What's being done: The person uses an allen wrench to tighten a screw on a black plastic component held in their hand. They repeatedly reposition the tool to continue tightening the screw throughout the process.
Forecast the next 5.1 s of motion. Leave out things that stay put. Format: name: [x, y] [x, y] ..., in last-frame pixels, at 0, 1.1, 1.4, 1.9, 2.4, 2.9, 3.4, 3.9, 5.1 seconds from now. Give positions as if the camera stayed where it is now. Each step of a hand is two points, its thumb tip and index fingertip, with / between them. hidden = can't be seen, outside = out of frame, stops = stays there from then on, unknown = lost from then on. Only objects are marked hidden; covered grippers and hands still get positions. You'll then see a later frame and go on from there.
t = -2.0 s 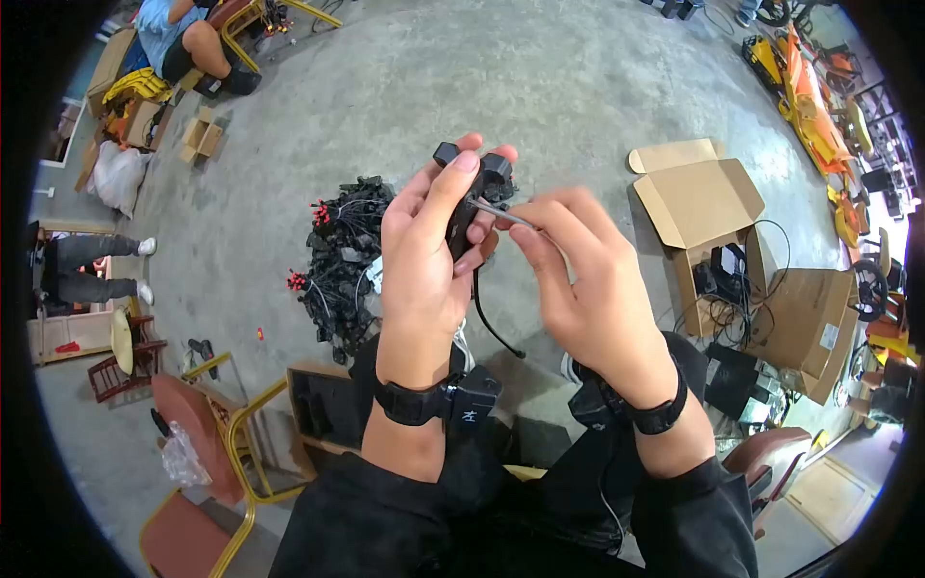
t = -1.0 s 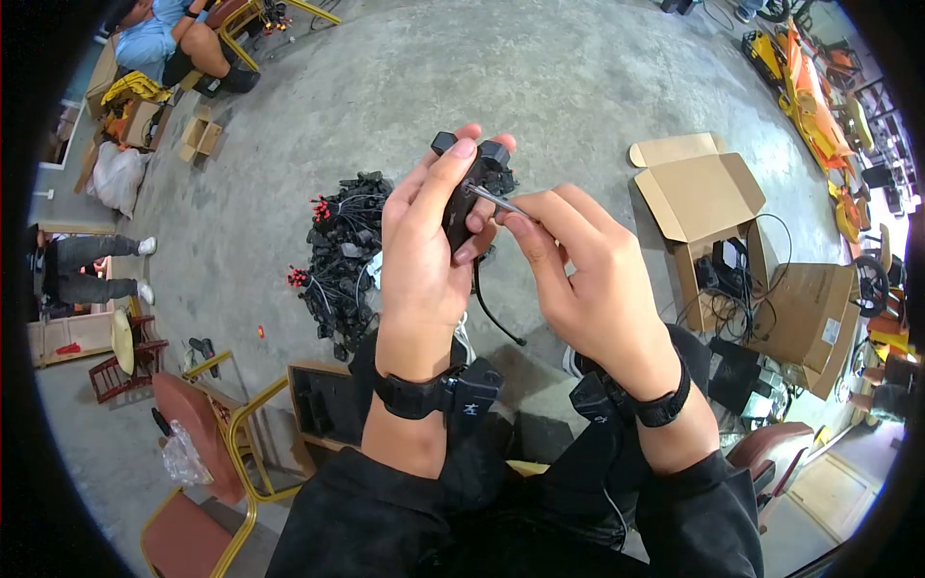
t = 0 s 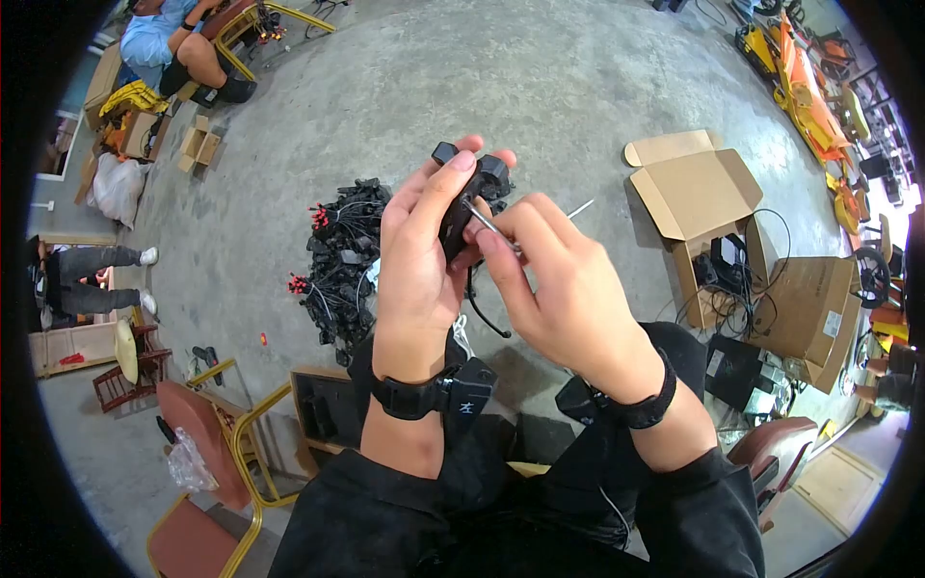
silver allen wrench: [517, 249] [508, 234] [507, 235] [513, 225] [512, 238] [521, 248] [507, 241] [515, 251] [518, 255]
right hand: [485, 250]/[499, 237] [491, 245]/[512, 227] [494, 244]/[511, 230] [515, 233]/[526, 220] [503, 243]/[500, 226] [487, 245]/[502, 228] [496, 251]/[509, 223] [491, 263]/[500, 226] [492, 263]/[496, 238]

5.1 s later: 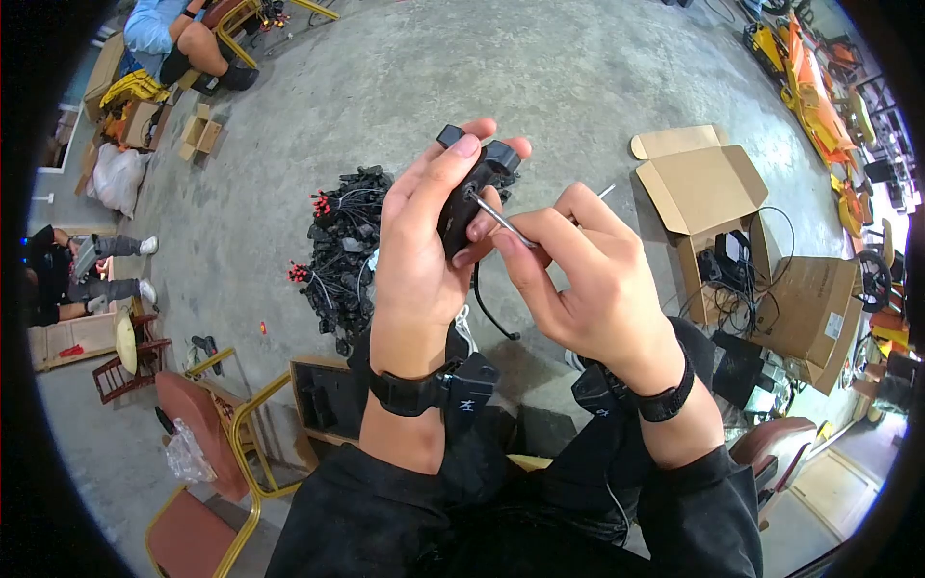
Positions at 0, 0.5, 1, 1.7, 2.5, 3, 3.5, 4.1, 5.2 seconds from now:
silver allen wrench: [530, 244] [520, 243] [519, 207] [526, 231] [526, 232] [549, 213] [519, 206] [524, 229] [532, 228]
left hand: [464, 142]/[487, 130] [470, 145]/[490, 135] [480, 149]/[499, 148] [485, 147]/[501, 144] [473, 147]/[494, 146] [477, 147]/[498, 138] [470, 144]/[487, 134] [480, 146]/[494, 140] [462, 140]/[478, 133]
right hand: [503, 252]/[508, 226] [510, 251]/[520, 241] [533, 208]/[509, 253] [522, 235]/[520, 226] [514, 235]/[521, 218] [520, 230]/[525, 212] [527, 237]/[521, 256] [518, 231]/[521, 218] [508, 228]/[516, 210]

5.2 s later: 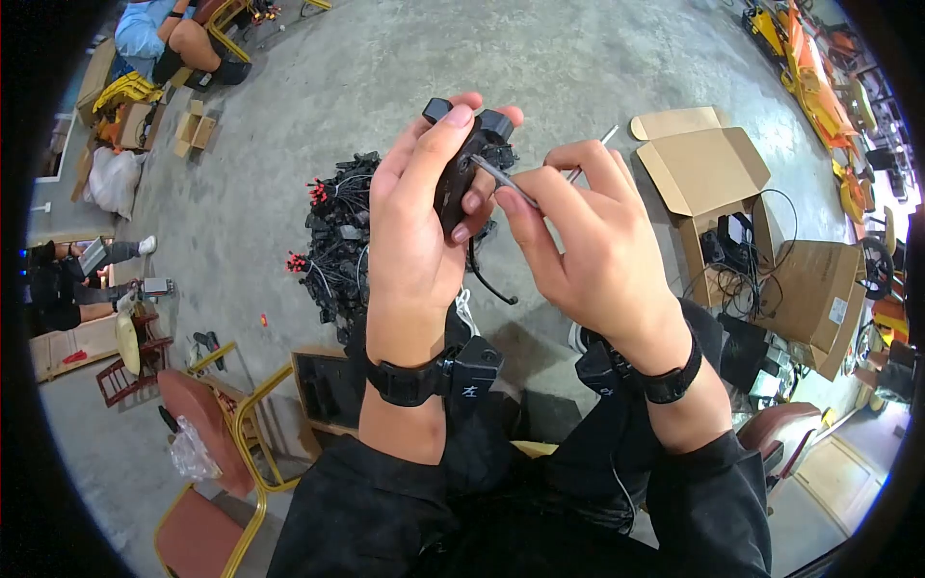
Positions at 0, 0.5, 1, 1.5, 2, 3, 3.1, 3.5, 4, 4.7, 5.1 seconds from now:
silver allen wrench: [532, 202] [528, 173] [523, 203] [525, 194] [529, 191] [534, 183] [527, 192] [525, 201] [528, 201] [529, 202] [536, 188]
left hand: [455, 111]/[473, 105] [455, 107]/[473, 100] [462, 111]/[476, 107] [449, 110]/[470, 107] [442, 114]/[469, 102] [457, 117]/[471, 119] [457, 117]/[473, 121] [464, 120]/[480, 124] [469, 117]/[492, 125] stops
right hand: [507, 202]/[514, 183] [516, 208]/[513, 212] [504, 201]/[517, 192] [496, 207]/[496, 189] [499, 213]/[499, 199] [508, 193]/[524, 192] [499, 205]/[515, 204] [497, 202]/[509, 204] [516, 191]/[523, 195] [508, 200]/[521, 193] [513, 205]/[513, 207]

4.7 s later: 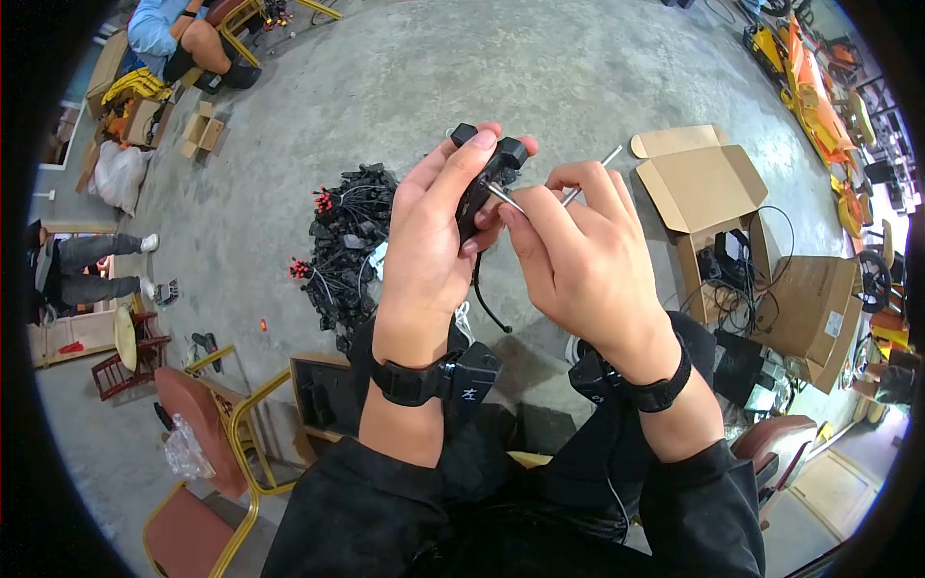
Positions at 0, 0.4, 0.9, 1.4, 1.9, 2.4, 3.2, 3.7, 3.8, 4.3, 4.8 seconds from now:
silver allen wrench: [532, 214] [538, 202] [543, 198] [538, 206] [534, 220] [545, 200] [539, 215] [543, 206] [539, 209] [536, 199] [534, 216]
right hand: [512, 212]/[524, 205] [517, 216]/[516, 219] [521, 223]/[518, 236] [518, 219]/[526, 221] [521, 219]/[523, 216] [518, 222]/[522, 229] [521, 222]/[521, 217] [517, 224]/[523, 219] [516, 225]/[523, 219] [521, 224]/[515, 236] [527, 206]/[529, 206]

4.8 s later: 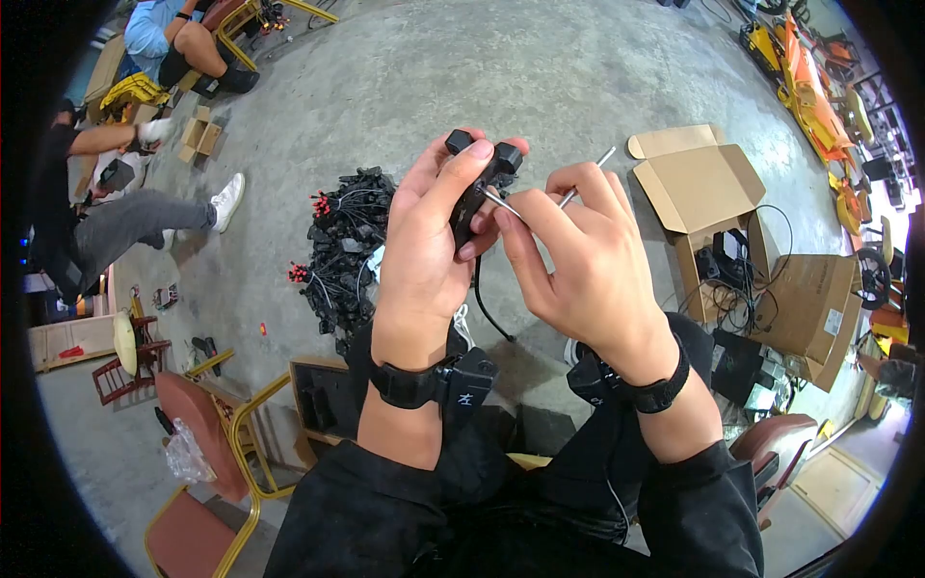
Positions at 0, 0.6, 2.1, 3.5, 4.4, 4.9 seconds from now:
right hand: [519, 211]/[521, 210] [506, 220]/[515, 211] [513, 225]/[513, 215] [508, 227]/[521, 228] [514, 222]/[516, 225] [506, 233]/[517, 227]

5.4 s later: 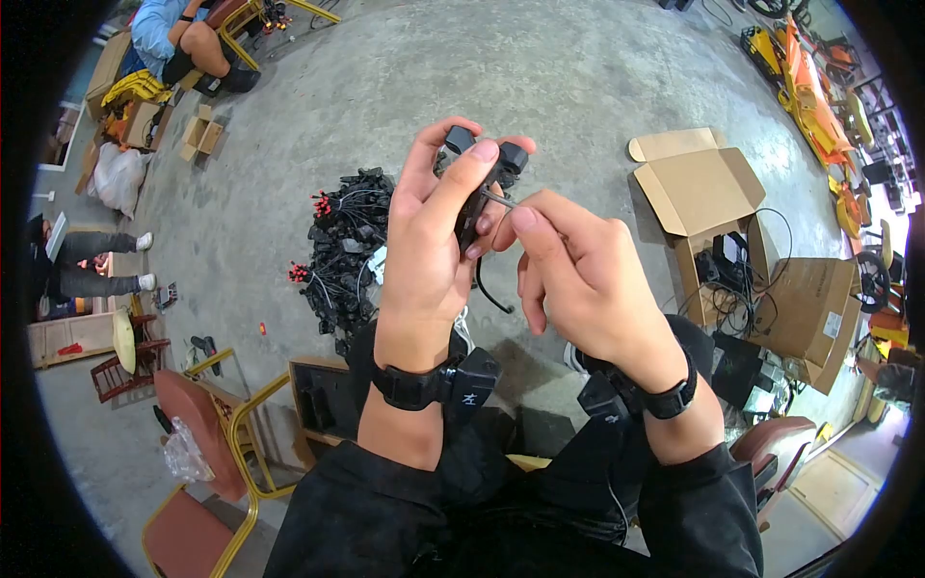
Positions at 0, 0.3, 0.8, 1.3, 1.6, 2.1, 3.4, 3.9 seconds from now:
left hand: [489, 148]/[477, 129] [475, 143]/[467, 126] [483, 148]/[474, 135] [485, 148]/[483, 146] [483, 149]/[481, 147] [472, 148]/[478, 139] stops
right hand: [512, 242]/[513, 255] [509, 233]/[507, 211] [516, 225]/[526, 219] [525, 234]/[522, 219] [511, 230]/[518, 219] [512, 227]/[514, 228] [520, 224]/[522, 217] [513, 227]/[519, 227]

